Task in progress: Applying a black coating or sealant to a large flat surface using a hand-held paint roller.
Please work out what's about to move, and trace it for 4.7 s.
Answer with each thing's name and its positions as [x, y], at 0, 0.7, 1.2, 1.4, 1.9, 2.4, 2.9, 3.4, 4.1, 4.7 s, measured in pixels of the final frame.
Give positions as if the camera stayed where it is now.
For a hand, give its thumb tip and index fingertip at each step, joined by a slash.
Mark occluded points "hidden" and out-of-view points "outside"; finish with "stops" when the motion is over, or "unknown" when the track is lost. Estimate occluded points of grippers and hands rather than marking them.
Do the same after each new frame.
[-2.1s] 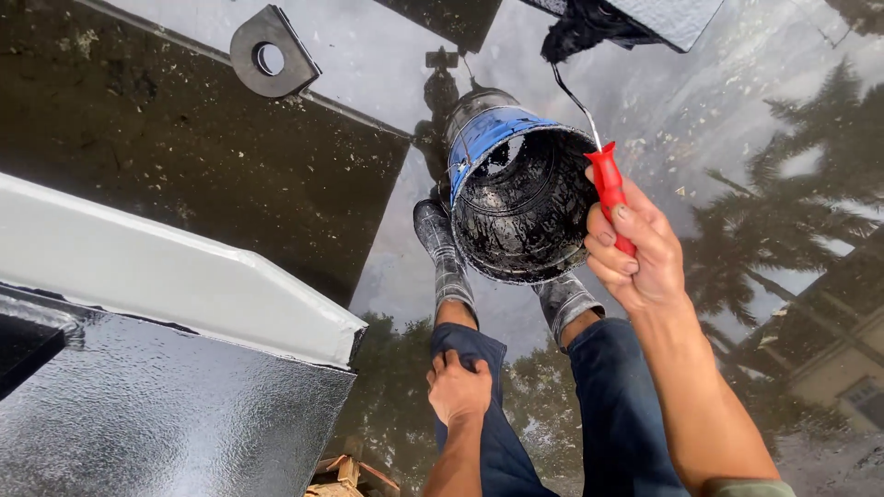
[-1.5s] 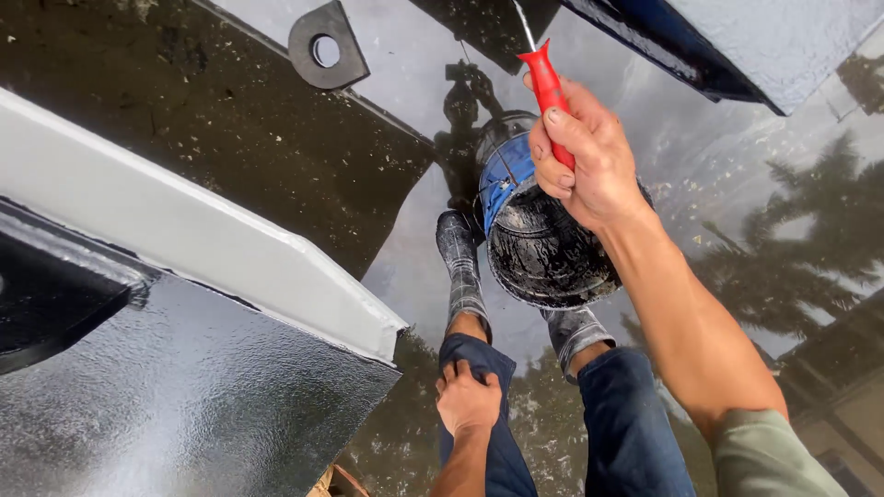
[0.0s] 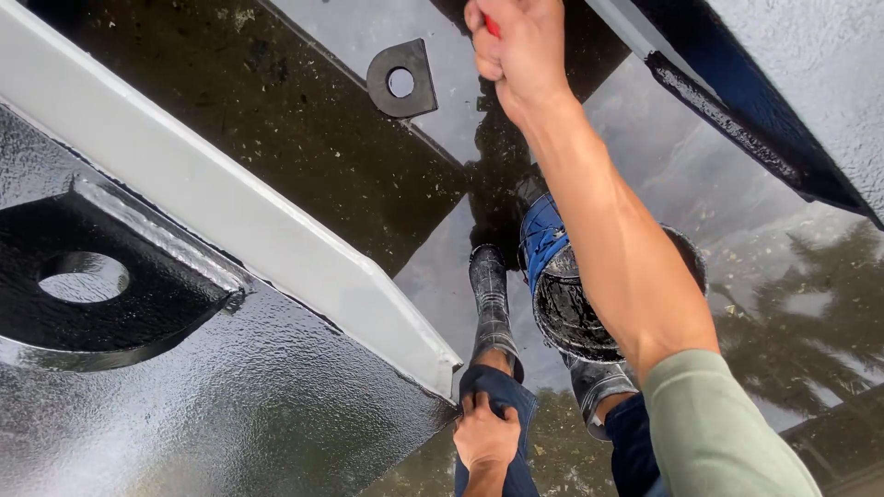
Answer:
paint roller with red handle: [490, 23] [561, 55] [545, 37] [539, 29] [714, 196] [722, 222] [586, 92] [522, 46] outside outside
right hand: outside [572, 110]/[592, 82] outside/[475, 10] [543, 74]/[564, 61] [729, 251]/[766, 242] [729, 279]/[743, 252] [601, 134]/[588, 118] unknown

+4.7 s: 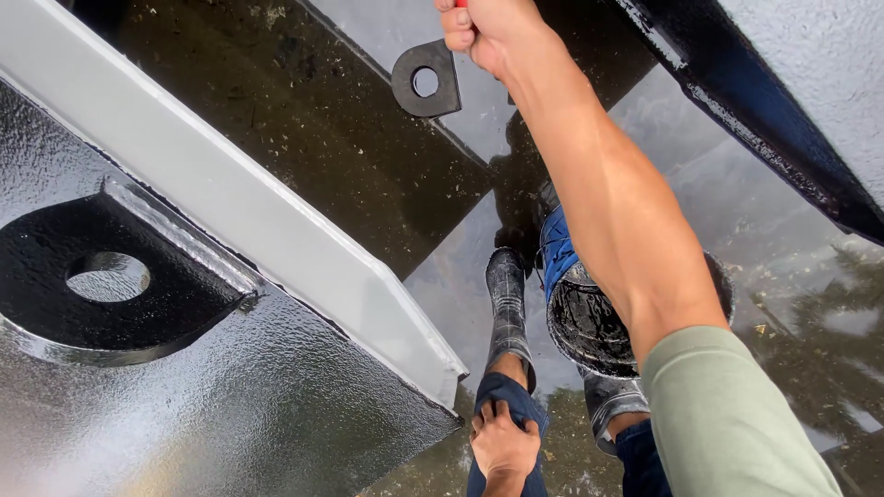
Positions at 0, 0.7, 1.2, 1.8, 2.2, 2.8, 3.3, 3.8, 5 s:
paint roller with red handle: [461, 3] [571, 100] [511, 33] [576, 110] [633, 170] [655, 164] [734, 254] [768, 283] [685, 281]
right hand: outside [599, 127]/[567, 139] [535, 44]/[505, 66] [610, 145]/[576, 150] [661, 202]/[630, 208] [676, 195]/[644, 197] [733, 296]/[715, 286] [773, 335]/[744, 319] [705, 337]/[651, 312]

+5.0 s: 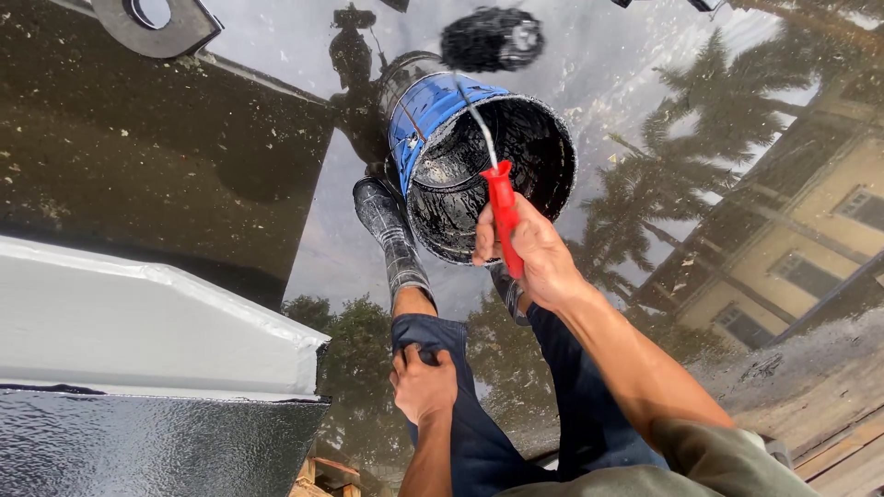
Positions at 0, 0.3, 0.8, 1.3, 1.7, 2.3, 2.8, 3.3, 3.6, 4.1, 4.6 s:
paint roller with red handle: [496, 171] [410, 164] [432, 87] [422, 80] [427, 73] [439, 187] [593, 267] [606, 259] [612, 253] [565, 205] [40, 37]
left hand: [438, 353]/[411, 347] [438, 355]/[410, 348] [438, 358]/[412, 352] [441, 362]/[416, 356] [441, 361]/[416, 355] [441, 360]/[416, 354] [473, 199]/[460, 181] [488, 38]/[464, 12] [477, 25]/[471, 24] [330, 419]/[292, 433] [379, 420]/[391, 417]
right hand: [526, 227]/[481, 216] [416, 219]/[388, 217] [414, 134]/[399, 139] [426, 103]/[399, 116] [431, 107]/[402, 115] [441, 210]/[442, 206] [564, 298]/[567, 309] [584, 295]/[581, 296] [590, 291]/[587, 289] [557, 255]/[560, 228] [63, 93]/[34, 14]

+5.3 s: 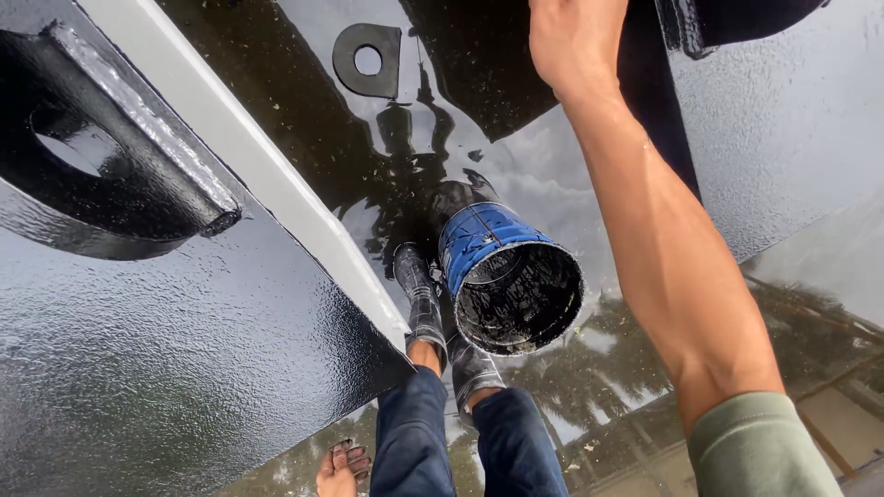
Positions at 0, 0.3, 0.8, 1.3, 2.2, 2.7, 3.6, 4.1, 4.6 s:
paint roller with red handle: [595, 60] [586, 47] [569, 24] [522, 159] [372, 332] [409, 355] [464, 390] [380, 255] hidden
left hand: [336, 447]/[346, 442] [343, 446]/[352, 443] [402, 460]/[408, 455] outside/[560, 481] [530, 464]/[509, 464] [540, 425]/[525, 430] [546, 391]/[522, 396] [544, 382]/[528, 390] [539, 374]/[527, 384]
right hand: outside/[547, 3] outside [561, 80]/[570, 51] [523, 207]/[519, 183] [405, 343]/[380, 303] unknown

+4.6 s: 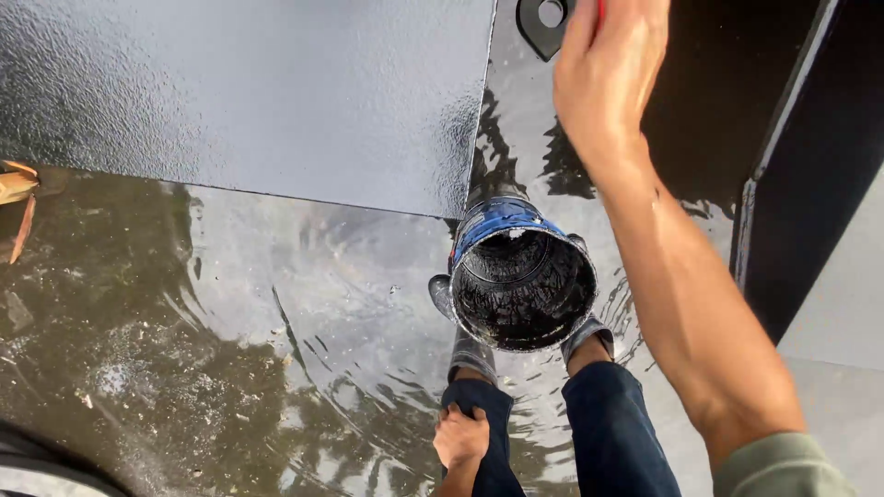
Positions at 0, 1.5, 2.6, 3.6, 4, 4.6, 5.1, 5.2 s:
paint roller with red handle: hidden [531, 255] [542, 319] [553, 347] [561, 350] [465, 255] [458, 229] [457, 224]
left hand: [475, 407]/[454, 411] [485, 423]/[459, 414] [482, 416]/[457, 409] [478, 420]/[452, 413] [477, 420]/[451, 414] [473, 413]/[449, 409] [467, 421]/[443, 417] [464, 425]/[438, 419]

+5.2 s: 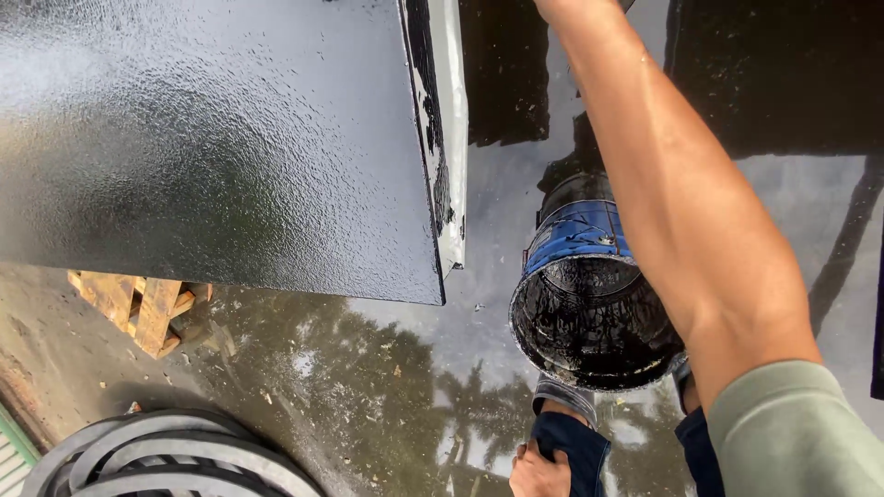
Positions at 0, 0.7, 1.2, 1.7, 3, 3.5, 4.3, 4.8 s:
paint roller with red handle: [523, 289] [507, 250] hidden hidden [545, 11] [545, 68] [545, 138] [544, 232]
right hand: outside/[503, 6] [528, 289]/[531, 246] outside/[522, 3] outside [551, 34]/outside unknown

